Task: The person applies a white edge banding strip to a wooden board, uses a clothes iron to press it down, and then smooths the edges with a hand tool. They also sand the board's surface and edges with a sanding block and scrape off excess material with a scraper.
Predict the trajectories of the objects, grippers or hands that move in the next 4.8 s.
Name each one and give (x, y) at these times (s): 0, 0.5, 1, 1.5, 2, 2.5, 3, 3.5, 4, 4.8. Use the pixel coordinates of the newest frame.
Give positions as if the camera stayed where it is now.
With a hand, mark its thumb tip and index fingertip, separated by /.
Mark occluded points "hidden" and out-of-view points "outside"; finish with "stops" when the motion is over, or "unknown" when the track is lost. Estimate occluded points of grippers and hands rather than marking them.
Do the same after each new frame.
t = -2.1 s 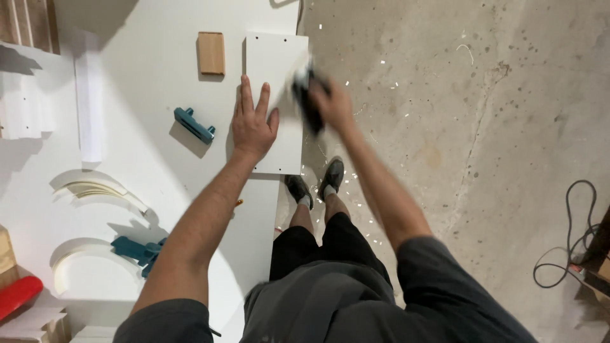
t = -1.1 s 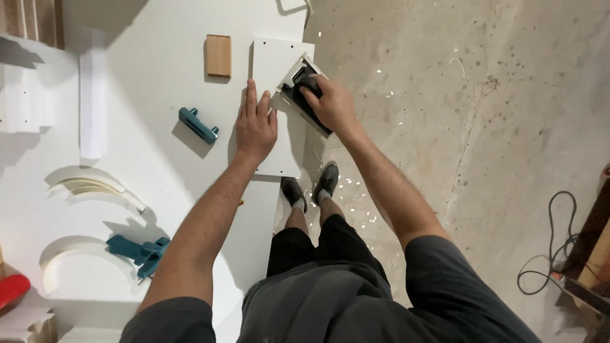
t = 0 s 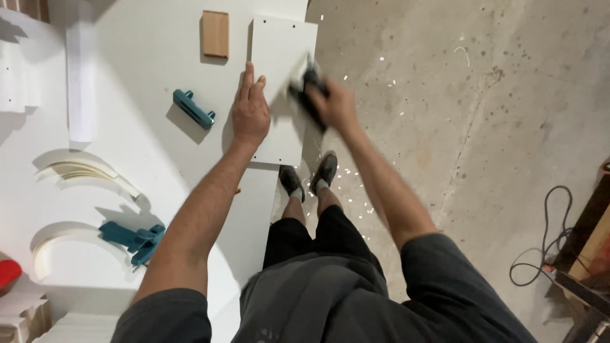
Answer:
white board with drilled holes: (281, 91) (278, 92) (277, 91) (279, 92) (277, 93) (334, 164) (313, 145) (326, 219) (282, 116) (275, 112)
black hand sander: (310, 94) (308, 59) (306, 73) (280, 219) (258, 224) (258, 224) (258, 224) (258, 224) (258, 224) (253, 226)
left hand: (259, 91)/(264, 79) (252, 93)/(262, 79) (249, 95)/(262, 77) (251, 94)/(263, 78) (264, 90)/(262, 77) (340, 175)/(320, 170) (319, 168)/(279, 146) (298, 184)/(317, 179) (278, 98)/(248, 82) (280, 108)/(261, 70)
right hand: (309, 89)/(318, 93) (307, 44)/(314, 46) (300, 61)/(308, 60) (266, 227)/(272, 214) (285, 147)/(290, 133) (368, 99)/(365, 94) (348, 219)/(330, 219) (360, 210)/(353, 213) (293, 129)/(303, 114) (240, 246)/(244, 221)

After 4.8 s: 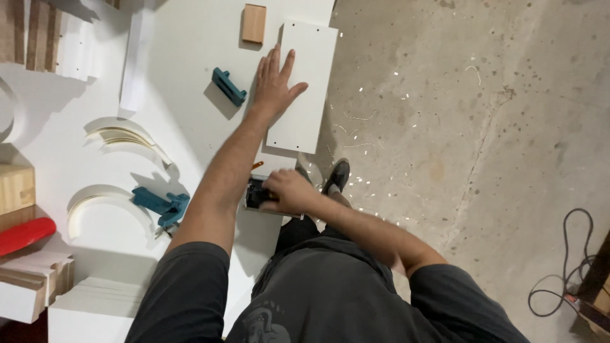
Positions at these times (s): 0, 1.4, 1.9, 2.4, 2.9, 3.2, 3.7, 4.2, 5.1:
black hand sander: (272, 196) (260, 191) (260, 191) (260, 191) (260, 191) (260, 191) (260, 191) (260, 191) (317, 166)
small teal edge trimmer: (229, 87) (220, 79) (326, 162) (317, 160) (330, 97) outside (300, 169) (194, 192) hidden
right hand: (260, 210)/(264, 190) (221, 94)/(218, 59) (327, 157)/(329, 144) (317, 155)/(321, 139) (329, 88)/(332, 80) outside (300, 175)/(295, 160) (239, 213)/(238, 198) (328, 159)/(326, 160)

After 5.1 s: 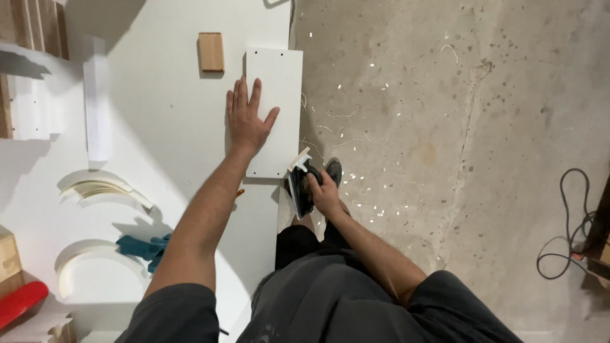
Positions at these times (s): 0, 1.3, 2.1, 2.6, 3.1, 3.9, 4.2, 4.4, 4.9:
black hand sander: (301, 184) (303, 92) (297, 170) (297, 167) (296, 161) (296, 102) (297, 118) (293, 79) (293, 79)
left hand: (280, 108)/(258, 81) (282, 109)/(261, 80) (266, 102)/(259, 83) (266, 101)/(260, 82) (265, 102)/(258, 82) (263, 101)/(259, 83) (256, 100)/(256, 83) (255, 102)/(257, 86) (251, 101)/(255, 86)
right hand: (312, 174)/(310, 176) (306, 73)/(313, 74) (298, 168)/(307, 170) (297, 160)/(306, 163) (298, 158)/(304, 158) (296, 88)/(301, 90) (294, 105)/(303, 110) (290, 61)/(298, 65) (286, 64)/(294, 62)

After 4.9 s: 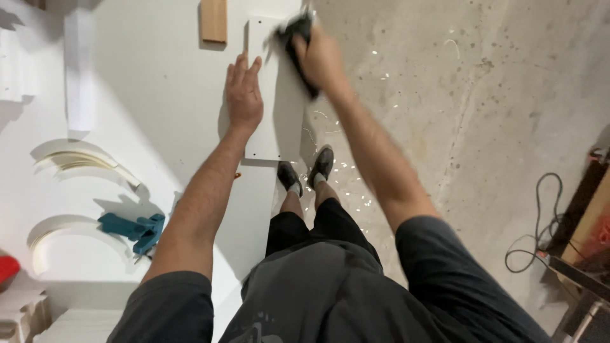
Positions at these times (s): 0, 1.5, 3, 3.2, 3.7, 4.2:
white board with drilled holes: (275, 89) (275, 89) (264, 156) (273, 152) (282, 94) (279, 90)
black hand sander: (299, 54) (234, 219) stops
left hand: (253, 74)/(259, 58) (255, 75)/(258, 57) (256, 158)/(242, 153) (275, 149)/(237, 143) (284, 86)/(249, 68) (279, 82)/(264, 57)
right hand: (295, 37)/(304, 35) (302, 130)/(286, 118) (327, 213)/(324, 198) (322, 199)/(321, 182) (302, 98)/(299, 90) (239, 241)/(244, 222)

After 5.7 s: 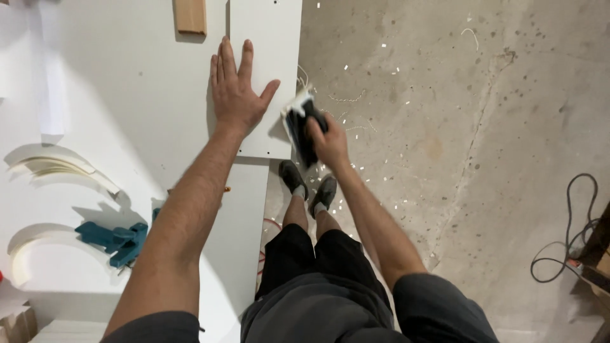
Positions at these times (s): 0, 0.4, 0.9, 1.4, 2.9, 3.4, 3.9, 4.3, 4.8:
black hand sander: (303, 129) (301, 105) (305, 55) (303, 45) (296, 49) (297, 31) (295, 31) (273, 232) (228, 245)
left hand: (277, 79)/(247, 40) (276, 75)/(248, 39) (274, 77)/(249, 42) (272, 75)/(247, 41) (241, 67)/(246, 42) stops
right hand: (311, 121)/(312, 122) (308, 96)/(309, 102) (315, 32)/(314, 32) (311, 22)/(313, 29) (298, 63)/(300, 65) (293, 33)/(295, 26) (288, 25)/(295, 19) (253, 249)/(266, 239) (288, 168)/(293, 173)

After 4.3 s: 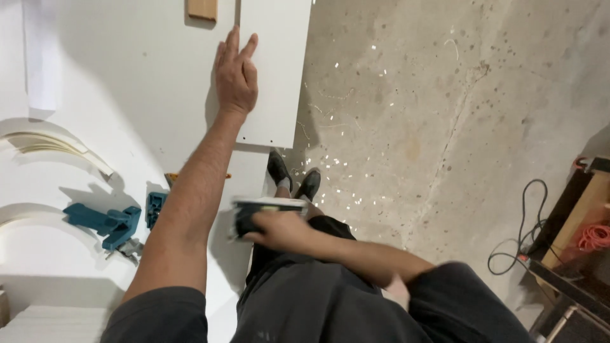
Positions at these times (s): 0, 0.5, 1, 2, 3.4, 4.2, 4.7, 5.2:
white board with drilled holes: (270, 63) (269, 66) (271, 73) (272, 72) (272, 74) (293, 89) (278, 128) (309, 218)
black hand sander: (268, 219) (225, 231) stops
left hand: (246, 59)/(254, 35) (248, 58)/(255, 35) (251, 64)/(257, 39) (251, 67)/(257, 41) (255, 67)/(256, 41) (310, 125)/(284, 105) (261, 127)/(261, 116) (283, 167)/(295, 156)
right hand: (247, 236)/(259, 226) (284, 159)/(289, 164) (292, 97)/(303, 108) (296, 91)/(298, 103) (293, 52)/(298, 59) (339, 100)/(329, 105) (383, 182)/(387, 176) outside/(356, 342)

